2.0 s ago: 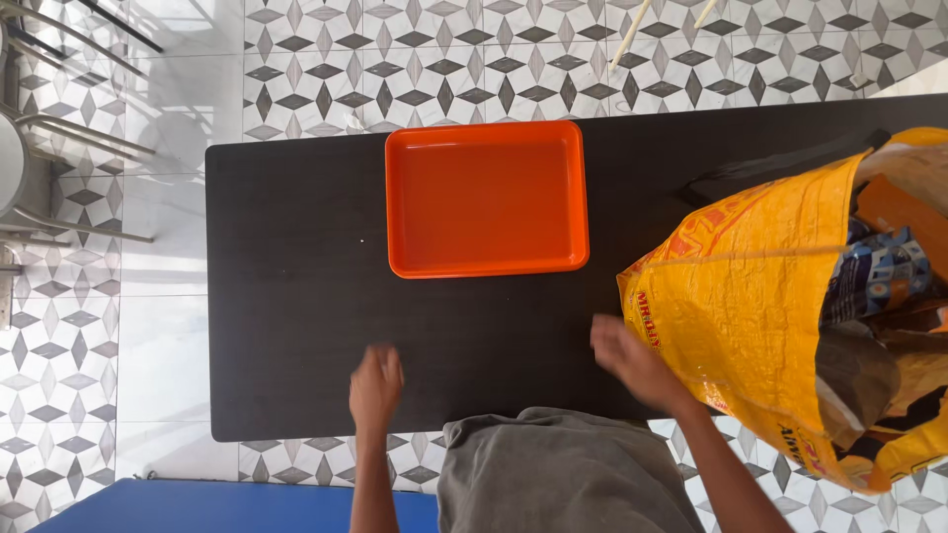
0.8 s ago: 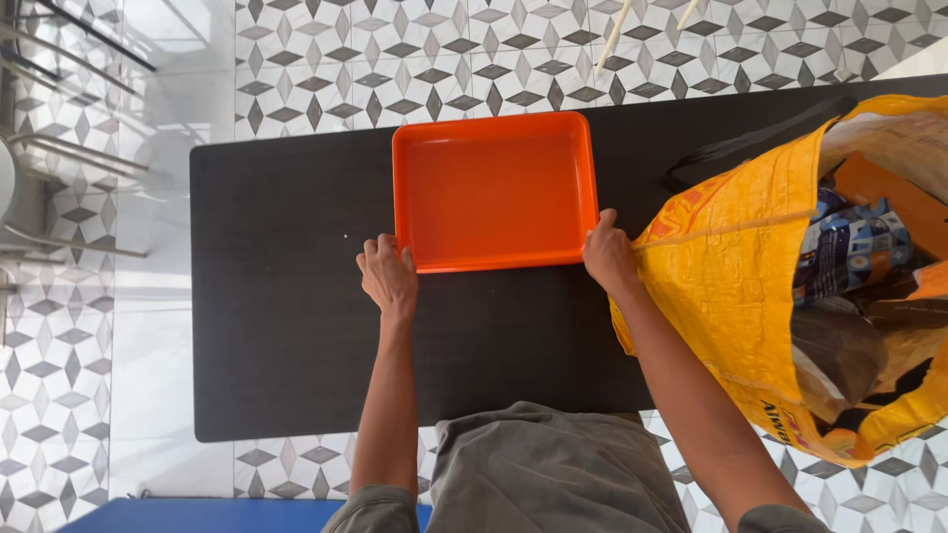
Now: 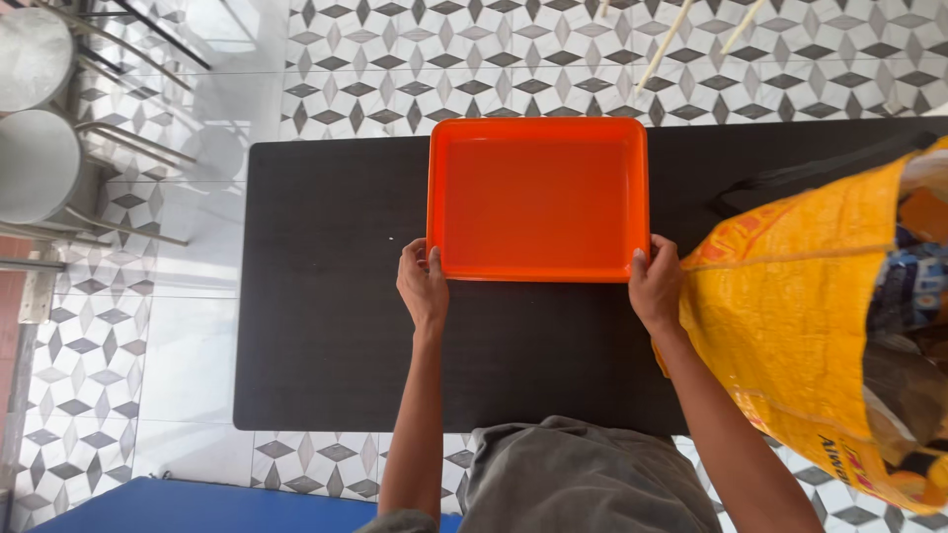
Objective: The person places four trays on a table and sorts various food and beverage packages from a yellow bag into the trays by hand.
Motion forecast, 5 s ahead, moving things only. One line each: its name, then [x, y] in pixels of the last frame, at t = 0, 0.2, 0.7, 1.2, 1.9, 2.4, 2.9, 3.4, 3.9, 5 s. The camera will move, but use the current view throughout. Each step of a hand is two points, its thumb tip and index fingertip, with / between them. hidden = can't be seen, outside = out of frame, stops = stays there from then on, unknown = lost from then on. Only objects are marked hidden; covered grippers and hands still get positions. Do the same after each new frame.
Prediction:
orange plastic tray: [539, 200] [505, 192] [345, 212] [321, 201] [341, 193] [339, 197] [335, 196] stops
orange plastic tray: hidden [542, 203] [542, 203] [542, 203] [540, 202] [531, 200] [526, 195] [525, 192] [534, 192] [522, 343]
left hand: [434, 247]/[426, 241] [398, 249]/[389, 241] [369, 278]/[347, 274] [332, 262]/[329, 263] [348, 253]/[342, 256] [341, 259]/[340, 262] [337, 259]/[332, 258] [412, 265]/[405, 273] [446, 260]/[427, 256] [447, 408]/[433, 399]
right hand: [635, 247]/[647, 240] [605, 246]/[619, 237] [449, 254]/[459, 241] [554, 252]/[557, 235] [628, 241]/[643, 218] [616, 235]/[633, 217] [609, 225]/[625, 212] [614, 221]/[630, 205] [621, 227]/[634, 218] [604, 379]/[623, 367]

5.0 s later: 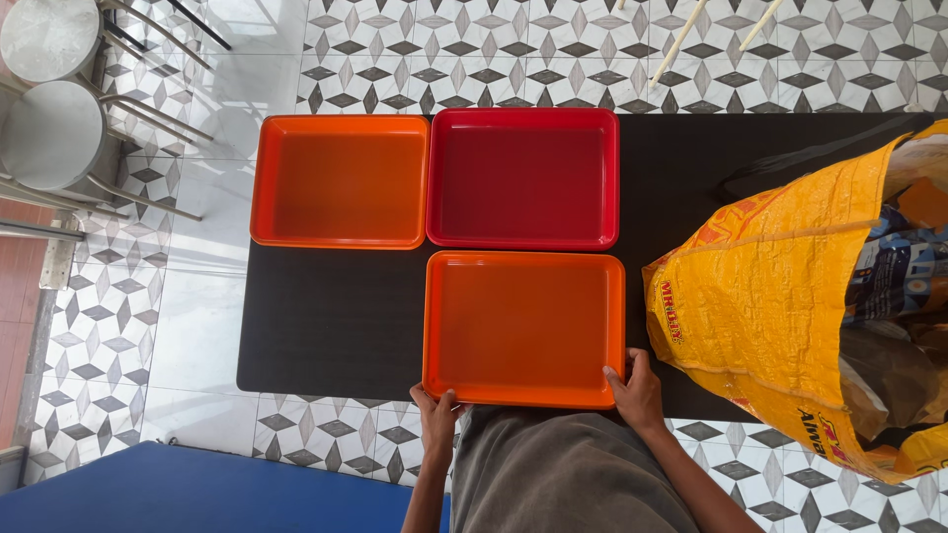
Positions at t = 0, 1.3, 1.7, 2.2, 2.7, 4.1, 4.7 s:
red plastic tray: [523, 178] [526, 185] [527, 181] [532, 173] [453, 201] [324, 324] [332, 324]
left hand: [447, 389]/[434, 380] [443, 228]/[424, 217] [439, 222]/[423, 206] [433, 206]/[421, 192] [346, 254]/[327, 243] [310, 391]/[293, 391] [318, 389]/[300, 388]
right hand: [604, 366]/[623, 355] [609, 224]/[629, 210] [612, 223]/[625, 221] [617, 212]/[633, 205] [553, 244]/[566, 234] [442, 351]/[444, 341] [618, 328]/[636, 301]

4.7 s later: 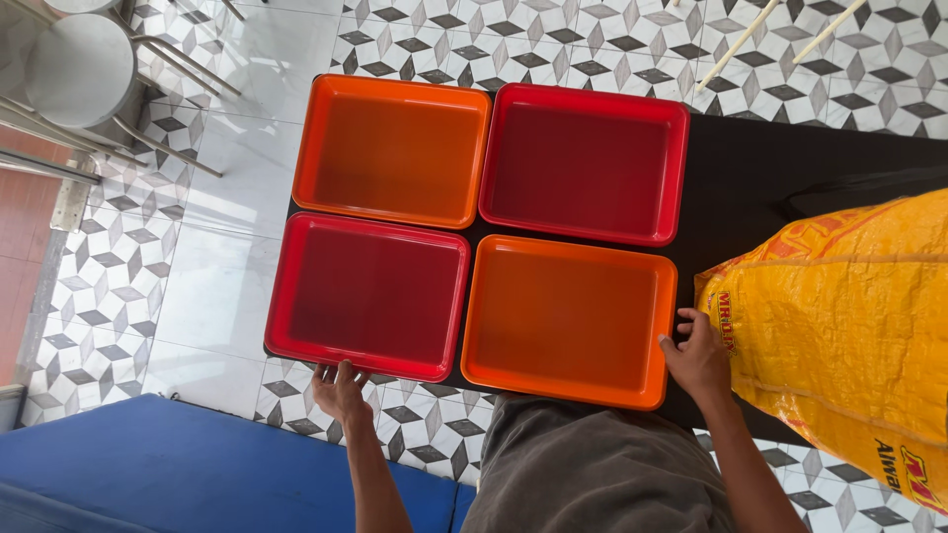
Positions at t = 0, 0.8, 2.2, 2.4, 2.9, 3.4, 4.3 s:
left hand: [346, 360]/[327, 356] [404, 320]/[388, 308] [485, 258]/[480, 219] [486, 258]/[484, 226] [490, 274]/[481, 231] [471, 410]/[460, 404] [500, 381]/[497, 375]
right hand: [660, 337]/[682, 312] [645, 299]/[658, 275] [625, 264]/[611, 247] [623, 263]/[611, 249] [637, 296]/[640, 267] [682, 367]/[689, 344] [686, 405]/[689, 384]

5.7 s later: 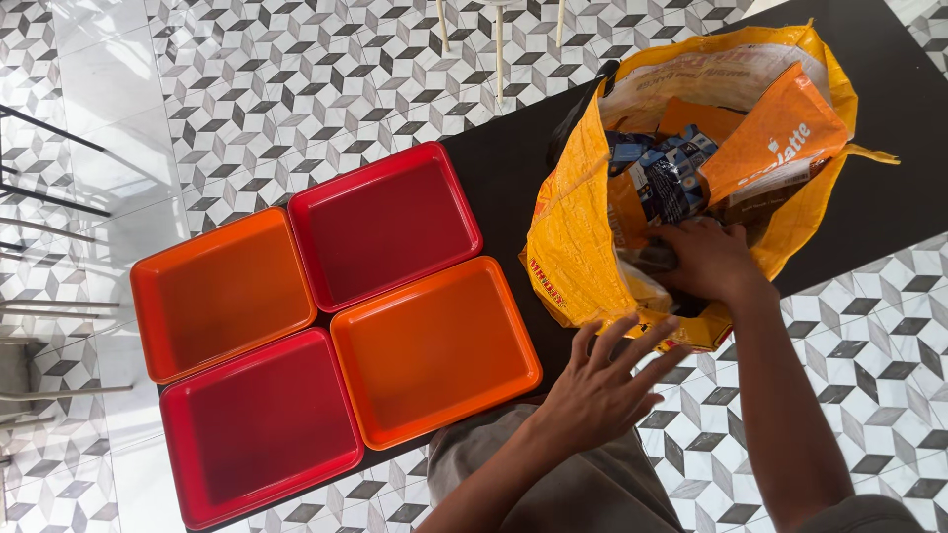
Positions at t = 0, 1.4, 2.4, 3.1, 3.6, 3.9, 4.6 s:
silver and clear foil pouch: [667, 271] [474, 320] [440, 349] [439, 353] [427, 368] [412, 366] [383, 297]
left hand: [660, 401]/[682, 348] [456, 360]/[444, 332] [353, 337]/[390, 330] [348, 301]/[324, 285] [394, 275]/[380, 307] [374, 264]/[363, 294] [447, 356]/[411, 327]
right hand: [656, 282]/[658, 238] [505, 253]/[508, 251] [493, 338]/[476, 330] [488, 347]/[474, 336] [492, 349]/[484, 374] [486, 357]/[472, 382] [445, 364]/[433, 329]

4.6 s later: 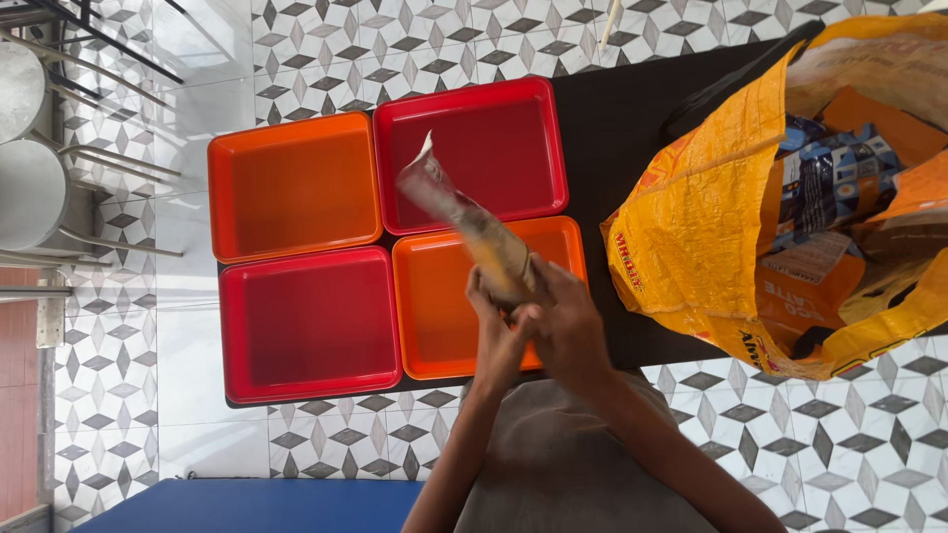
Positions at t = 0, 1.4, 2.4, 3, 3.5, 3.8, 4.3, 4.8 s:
silver and clear foil pouch: [477, 230] [556, 244] [491, 139] [505, 96] [508, 115] [507, 102] [505, 79] [516, 92]
left hand: [528, 305]/[490, 268] [495, 323]/[504, 306] [488, 182]/[466, 153] [498, 157]/[472, 138] [491, 152]/[467, 112] [490, 129]/[472, 105] [505, 141]/[471, 108] [506, 147]/[480, 116]
right hand: [526, 313]/[523, 275] [566, 270]/[573, 250] [538, 98]/[538, 109] [476, 167]/[509, 94] [528, 137]/[525, 109] [530, 98]/[528, 89] [542, 52]/[540, 66] [540, 107]/[548, 96]

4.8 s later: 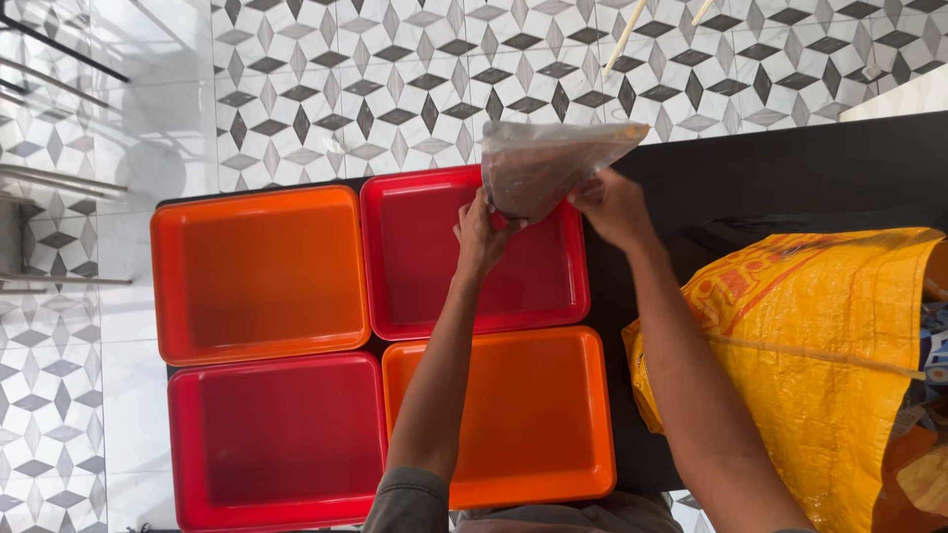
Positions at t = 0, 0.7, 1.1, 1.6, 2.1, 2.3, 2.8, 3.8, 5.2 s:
silver and clear foil pouch: [545, 166] [545, 165] [549, 166] [546, 189] [559, 216] [536, 199] [544, 191] [536, 188] [562, 231]
left hand: [529, 224]/[500, 185] [523, 224]/[481, 184] [522, 224]/[481, 188] [535, 229]/[482, 183] [540, 251]/[524, 197] [515, 227]/[509, 199] [508, 178]/[514, 171] [543, 239]/[489, 199] [674, 521]/[681, 485]
right hand: [575, 191]/[584, 175] [575, 187]/[589, 179] [592, 202]/[616, 170] [602, 228]/[588, 205] [567, 212]/[567, 163] [572, 193]/[571, 178] [576, 191]/[579, 166] [557, 217]/[575, 190] outside

